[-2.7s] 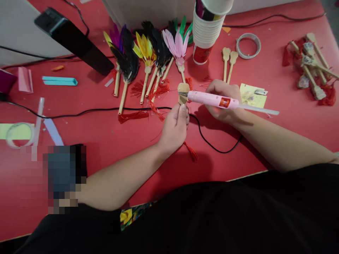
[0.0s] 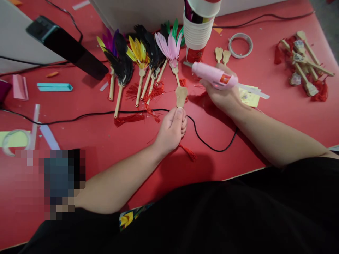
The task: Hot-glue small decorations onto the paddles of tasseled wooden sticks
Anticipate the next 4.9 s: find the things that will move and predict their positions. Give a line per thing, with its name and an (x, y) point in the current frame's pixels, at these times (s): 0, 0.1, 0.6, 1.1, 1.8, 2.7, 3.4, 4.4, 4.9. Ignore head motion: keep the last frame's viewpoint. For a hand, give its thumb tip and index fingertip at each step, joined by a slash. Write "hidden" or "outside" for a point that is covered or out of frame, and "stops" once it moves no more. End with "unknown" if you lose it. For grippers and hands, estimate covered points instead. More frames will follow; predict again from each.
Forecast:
pink hot glue gun: (221, 77) (221, 76) (208, 93) (215, 80) (210, 91) (227, 83) (235, 85) (242, 57) (221, 96)
wooden paddle stick with red tassel: (180, 105) (175, 102) (173, 101) (174, 102) (177, 104) (190, 107) (197, 115) (192, 109) (183, 101)
left hand: (185, 98)/(179, 119) (182, 96)/(177, 117) (176, 90)/(174, 113) (177, 93)/(174, 117) (184, 101)/(178, 120) (196, 106)/(188, 122) (199, 119)/(188, 132) (196, 106)/(196, 121) (189, 100)/(188, 111)

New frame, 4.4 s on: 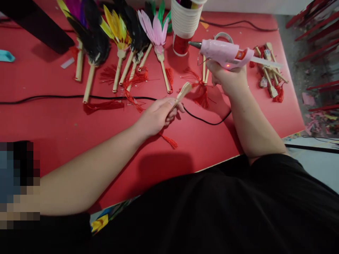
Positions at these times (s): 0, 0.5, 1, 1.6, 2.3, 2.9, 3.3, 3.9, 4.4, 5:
pink hot glue gun: (225, 54) (205, 89) (203, 89) (201, 90) (199, 91) (201, 95) (197, 95) stops
wooden paddle stick with red tassel: (177, 99) (168, 91) (171, 87) (169, 89) (168, 87) (169, 91) stops
left hand: (181, 95)/(180, 112) (174, 89)/(173, 102) (172, 91)/(170, 102) (172, 87)/(167, 104) (168, 88)/(167, 101) (171, 86)/(166, 104) (169, 90)/(168, 104) (168, 89)/(163, 104) (171, 85)/(164, 105) (171, 87)/(164, 105)
right hand: (197, 61)/(213, 68) (189, 90)/(201, 95) unknown

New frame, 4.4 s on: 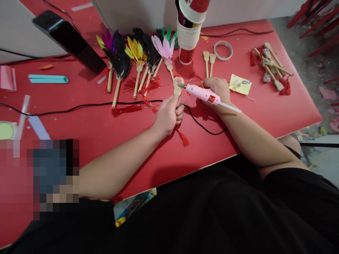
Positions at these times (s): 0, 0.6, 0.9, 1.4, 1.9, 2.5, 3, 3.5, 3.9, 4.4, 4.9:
pink hot glue gun: (203, 95) (204, 93) (205, 94) (207, 95) (212, 93) (205, 93) stops
left hand: (180, 87)/(175, 104) (180, 88)/(174, 104) (180, 89)/(174, 104) (179, 86)/(174, 105) (178, 87)/(172, 105) (179, 87)/(173, 105) (183, 89)/(174, 106) (188, 90)/(175, 106) stops
right hand: (198, 91)/(206, 90) (202, 93)/(204, 91) (202, 94)/(205, 91) (203, 93)/(209, 90) (204, 95)/(212, 95) (203, 96)/(208, 94) (196, 92)/(210, 93) (196, 92)/(207, 92) (195, 92)/(208, 91) (196, 92)/(207, 92) (196, 88)/(207, 91)

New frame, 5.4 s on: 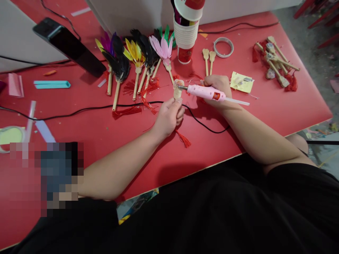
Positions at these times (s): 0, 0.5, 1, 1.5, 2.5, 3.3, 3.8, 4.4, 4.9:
left hand: (185, 93)/(174, 108) (186, 93)/(174, 108) (187, 93)/(174, 109) (186, 93)/(174, 108) (184, 91)/(176, 106) (180, 99)/(171, 109) (181, 99)/(172, 110) (186, 95)/(176, 109) (184, 93)/(174, 108)
right hand: (196, 86)/(208, 90) (197, 87)/(207, 90) (195, 86)/(208, 90) (197, 85)/(208, 89) (200, 97)/(209, 96) (201, 97)/(206, 95) (202, 96)/(206, 94) (200, 101)/(209, 96) (200, 96)/(207, 97)

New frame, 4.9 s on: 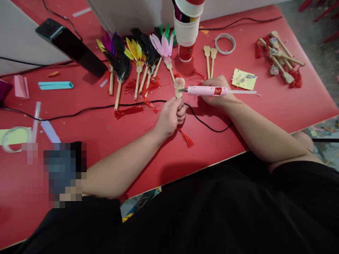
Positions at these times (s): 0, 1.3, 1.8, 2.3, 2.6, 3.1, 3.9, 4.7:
pink hot glue gun: (208, 90) (211, 86) (213, 84) (215, 82) (209, 90) (210, 88) (211, 90) (212, 93)
left hand: (185, 91)/(176, 106) (187, 95)/(176, 109) (182, 93)/(171, 107) (179, 95)/(172, 105) (181, 96)/(173, 106) (181, 98)/(173, 108) (184, 100)/(175, 108) (185, 101)/(176, 108)

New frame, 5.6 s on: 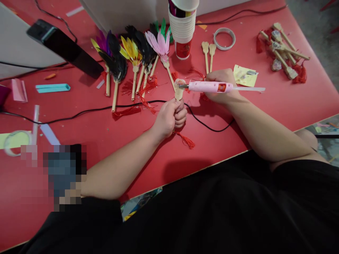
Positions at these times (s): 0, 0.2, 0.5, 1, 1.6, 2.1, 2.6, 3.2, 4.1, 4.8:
pink hot glue gun: (211, 87) (211, 87) (210, 86) (207, 88) (205, 84) (204, 89) (207, 96) (200, 87) (222, 73) (218, 81)
wooden paddle stick with red tassel: (178, 98) (179, 99) (178, 98) (178, 95) (181, 89) (181, 92) (182, 96) (175, 95) (185, 88) (192, 88)
left hand: (183, 102)/(173, 109) (183, 102)/(173, 109) (182, 103)/(174, 109) (184, 98)/(175, 107) (183, 93)/(179, 104) (189, 92)/(180, 101) (188, 97)/(178, 108) (181, 96)/(175, 108) (188, 86)/(189, 97) (194, 87)/(196, 100)
right hand: (208, 92)/(211, 90) (207, 91)/(210, 88) (203, 91)/(210, 87) (200, 92)/(206, 89) (197, 87)/(197, 82) (199, 95)/(200, 83) (191, 105)/(203, 102) (192, 98)/(197, 97) (217, 78)/(200, 80) (202, 90)/(210, 92)

